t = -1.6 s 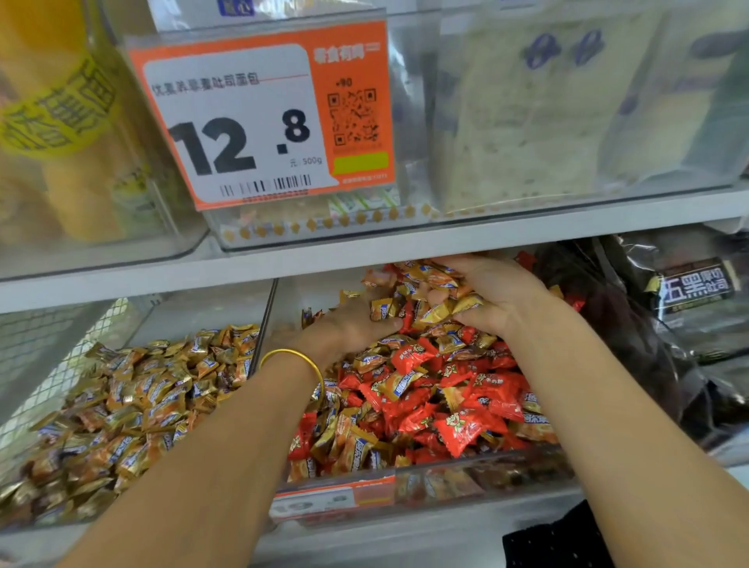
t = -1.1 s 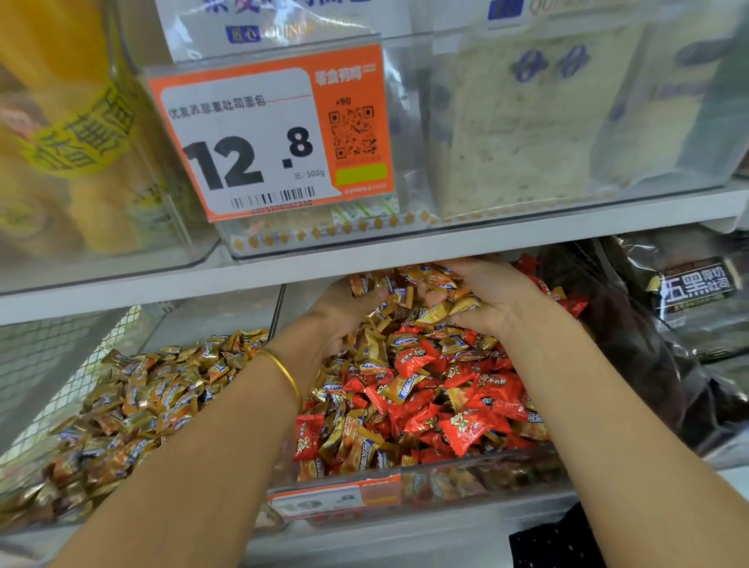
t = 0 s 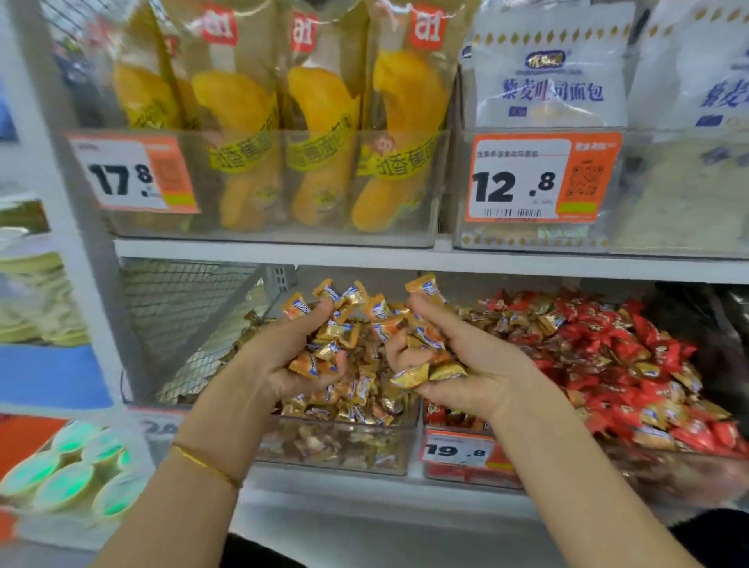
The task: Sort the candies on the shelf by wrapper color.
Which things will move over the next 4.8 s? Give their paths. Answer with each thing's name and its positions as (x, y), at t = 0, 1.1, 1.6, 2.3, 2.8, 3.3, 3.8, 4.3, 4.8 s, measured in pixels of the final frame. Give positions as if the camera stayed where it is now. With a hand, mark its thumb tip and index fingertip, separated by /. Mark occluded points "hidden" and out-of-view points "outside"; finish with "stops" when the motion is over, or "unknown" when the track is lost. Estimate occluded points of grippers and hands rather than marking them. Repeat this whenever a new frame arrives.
handful of gold-wrapped candies: hidden hidden (429, 326) (450, 299) (534, 305) (546, 309) (564, 314) (558, 338) (566, 333)
handful of gold-wrapped candies: hidden hidden hidden hidden hidden (493, 318) (467, 304) hidden hidden
left hand: (341, 303)/(343, 317) (430, 305)/(445, 281) (425, 301)/(440, 280) (425, 292)/(439, 276) (541, 332)/(535, 312) (507, 325)/(508, 315) (465, 313)/(471, 286) (456, 357)/(466, 326) (474, 348)/(475, 340)
right hand: (402, 303)/(401, 307) (496, 319)/(481, 309) (415, 356)/(420, 316) (440, 318)/(435, 302) (515, 317)/(513, 297) (529, 303)/(509, 290) (553, 291)/(555, 299) (525, 319)/(511, 304) (536, 318)/(534, 308)

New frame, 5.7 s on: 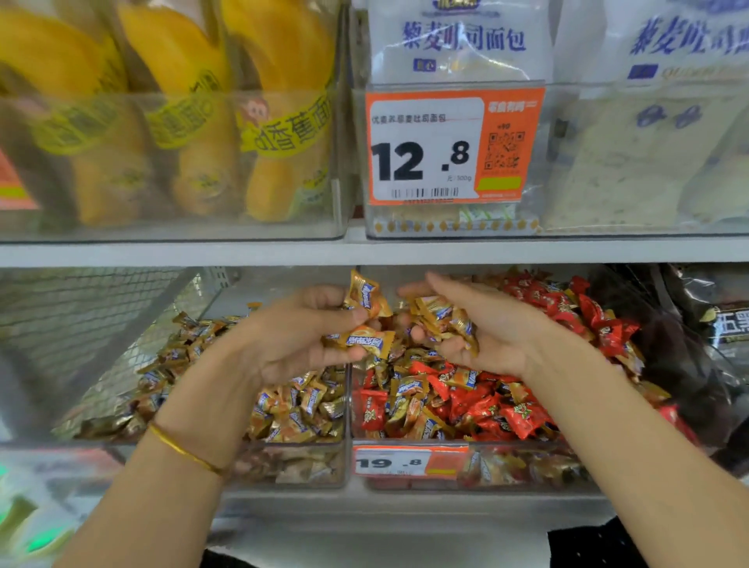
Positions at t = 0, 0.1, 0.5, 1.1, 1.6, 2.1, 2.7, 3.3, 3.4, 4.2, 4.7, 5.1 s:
handful of gold-wrapped candies: (440, 321) (403, 328) (296, 325) hidden hidden hidden hidden hidden hidden hidden hidden hidden
handful of gold-wrapped candies: (365, 316) (321, 331) (237, 338) hidden hidden hidden hidden hidden hidden hidden hidden hidden
handful of gold-wrapped candies: hidden hidden hidden hidden hidden hidden (478, 321) hidden hidden hidden hidden (569, 335)
handful of gold-wrapped candies: hidden hidden hidden hidden hidden hidden (429, 345) (423, 346) (436, 354) hidden hidden (476, 325)
left hand: (368, 319)/(381, 311) (324, 332)/(338, 326) (237, 343)/(241, 342) (283, 313)/(302, 294) (416, 364)/(416, 338) (418, 372)/(416, 333) (415, 318)/(428, 305) (439, 329)/(435, 315) (447, 338)/(455, 325) (461, 351)/(463, 342) (535, 390)/(519, 346) (483, 334)/(474, 287)
right hand: (420, 278)/(398, 296) (383, 286)/(358, 308) (263, 309)/(262, 309) (358, 305)/(343, 292) (427, 387)/(422, 355) (461, 368)/(450, 345) (490, 323)/(473, 296) (506, 323)/(478, 306) (530, 322)/(501, 305) (515, 336)/(504, 309) (554, 391)/(547, 371) (557, 336)/(558, 333)

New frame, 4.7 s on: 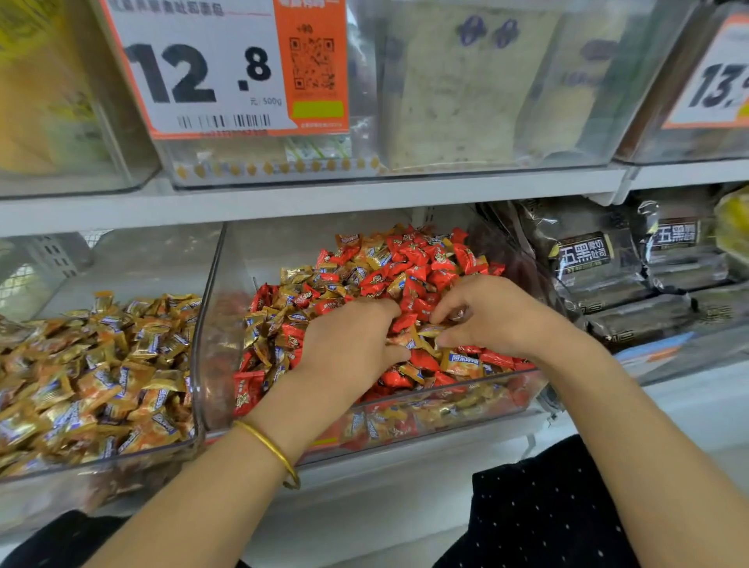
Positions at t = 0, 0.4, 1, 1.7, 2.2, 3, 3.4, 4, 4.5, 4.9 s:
handful of gold-wrapped candies: hidden (442, 284) (413, 290) (383, 296) (453, 270) (426, 275) (419, 297) (410, 325) (426, 297) (393, 311)
handful of gold-wrapped candies: hidden (354, 284) (335, 288) (344, 290) (346, 291) (334, 268) (336, 270) (325, 273) (317, 276) (310, 279)
left hand: (415, 342)/(401, 301) (361, 293)/(351, 245) (338, 271)/(343, 273) (365, 292)/(368, 292) (355, 296)/(353, 290) (326, 265)/(318, 261) (355, 275)/(360, 266) (378, 340)/(381, 332) (346, 317)/(347, 302) (331, 283)/(341, 279)
right hand: (433, 340)/(428, 321) (431, 286)/(431, 283) (394, 275)/(388, 269) (366, 304)/(375, 296) (433, 254)/(448, 262) (405, 291)/(382, 277) (405, 358)/(403, 319) (407, 331)/(388, 307) (425, 312)/(411, 293) (381, 324)/(380, 289)

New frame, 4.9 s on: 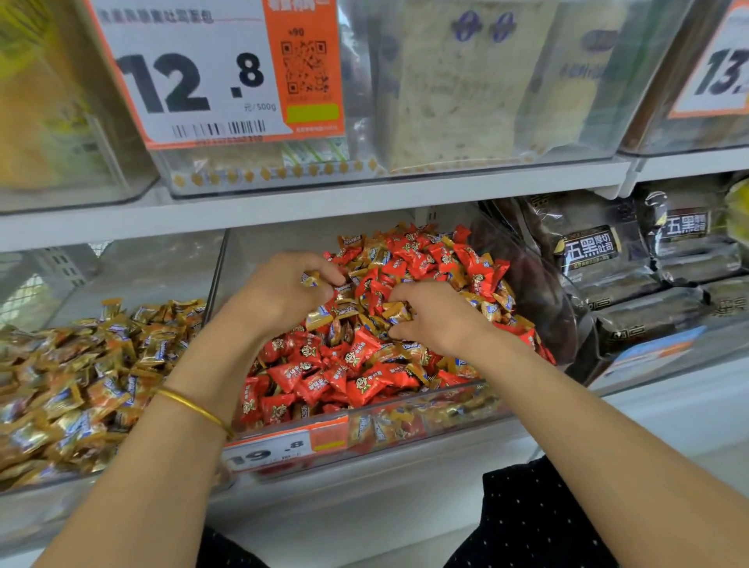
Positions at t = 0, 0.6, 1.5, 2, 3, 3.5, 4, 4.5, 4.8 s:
handful of gold-wrapped candies: (397, 312) (379, 310) (376, 269) (196, 282) hidden hidden hidden hidden hidden
handful of gold-wrapped candies: (312, 282) (339, 318) (329, 283) (94, 326) hidden hidden hidden hidden hidden
handful of gold-wrapped candies: hidden hidden hidden hidden hidden hidden (388, 310) (404, 270) (427, 292)
handful of gold-wrapped candies: hidden hidden hidden hidden hidden hidden hidden (334, 291) (348, 316)
left hand: (334, 286)/(343, 281) (347, 329)/(350, 311) (349, 285)/(349, 284) (139, 315)/(137, 313) (308, 304)/(335, 285) (321, 339)/(341, 300) (393, 364)/(383, 337) (345, 293)/(351, 283) (366, 329)/(372, 321)
right hand: (385, 326)/(383, 290) (365, 322)/(359, 303) (353, 287)/(350, 275) (146, 308)/(165, 273) (410, 289)/(382, 283) (394, 335)/(376, 286) (379, 326)/(372, 309) (399, 263)/(396, 257) (404, 282)/(382, 285)

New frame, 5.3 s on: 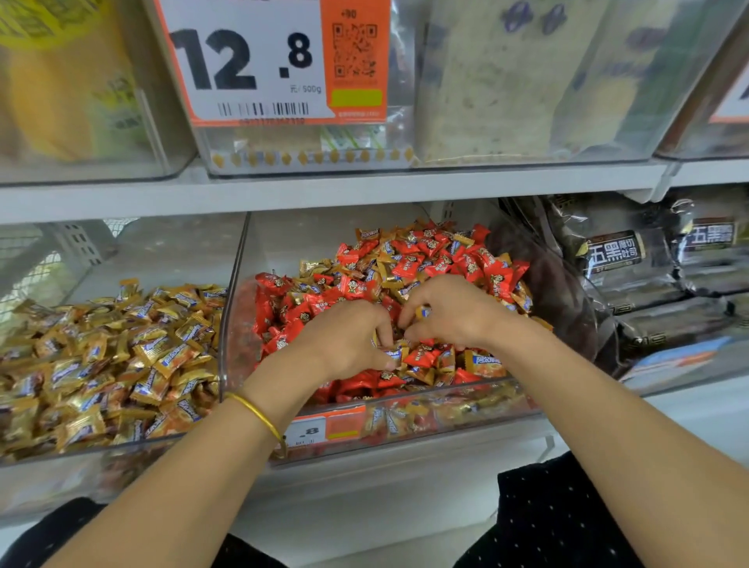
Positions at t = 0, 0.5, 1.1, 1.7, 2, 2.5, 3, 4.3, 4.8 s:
handful of gold-wrapped candies: (423, 313) (437, 280) (393, 303) (395, 297) (396, 294) (380, 305) (372, 306) (409, 296) (398, 306)
handful of gold-wrapped candies: (382, 340) (364, 281) (321, 287) (326, 321) (343, 326) (338, 304) (323, 281) (337, 322) (326, 291)
left hand: (399, 360)/(391, 341) (369, 274)/(369, 285) (333, 265)/(325, 255) (335, 330)/(345, 311) (346, 333)/(350, 297) (345, 308)/(341, 297) (333, 264)/(325, 267) (341, 323)/(349, 329) (344, 291)/(347, 290)
right hand: (401, 332)/(397, 323) (403, 293)/(412, 288) (384, 306)/(377, 314) (381, 311)/(385, 305) (385, 284)/(389, 291) (364, 318)/(366, 317) (363, 321)/(336, 318) (385, 282)/(384, 274) (371, 293)/(362, 288)

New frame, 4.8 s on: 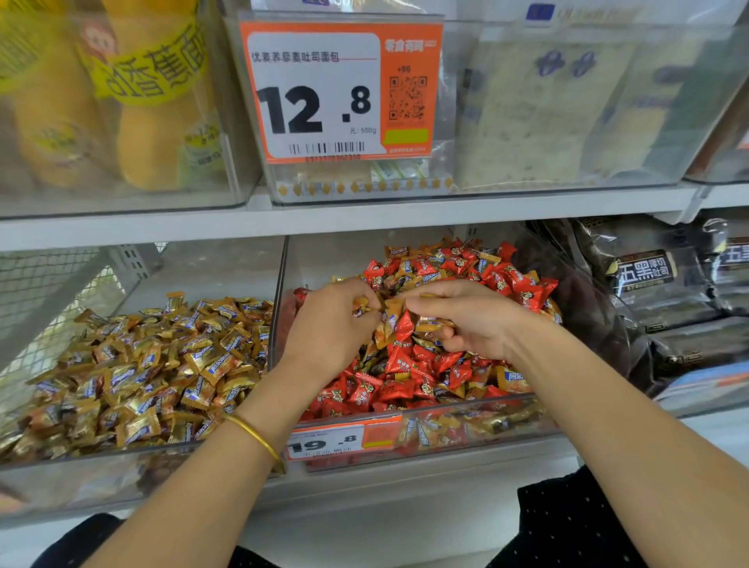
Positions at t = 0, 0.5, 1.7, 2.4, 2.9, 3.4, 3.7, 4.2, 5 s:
handful of gold-wrapped candies: (431, 321) (404, 320) (441, 318) (447, 355) (326, 313) hidden hidden hidden hidden
handful of gold-wrapped candies: (363, 306) (371, 315) (350, 286) (369, 292) (236, 316) hidden hidden hidden hidden
left hand: (379, 306)/(382, 305) (377, 312)/(380, 311) (360, 281)/(362, 280) (376, 283)/(378, 284) (245, 304)/(240, 305) (158, 277)/(184, 264) (300, 293)/(324, 268) (377, 348)/(359, 305) (359, 297)/(353, 282)
right hand: (405, 308)/(396, 303) (394, 318)/(397, 319) (409, 337)/(413, 332) (439, 369)/(430, 353) (292, 310)/(296, 304) (242, 305)/(218, 279) (408, 292)/(385, 284) (398, 327)/(382, 295) (409, 301)/(403, 285)

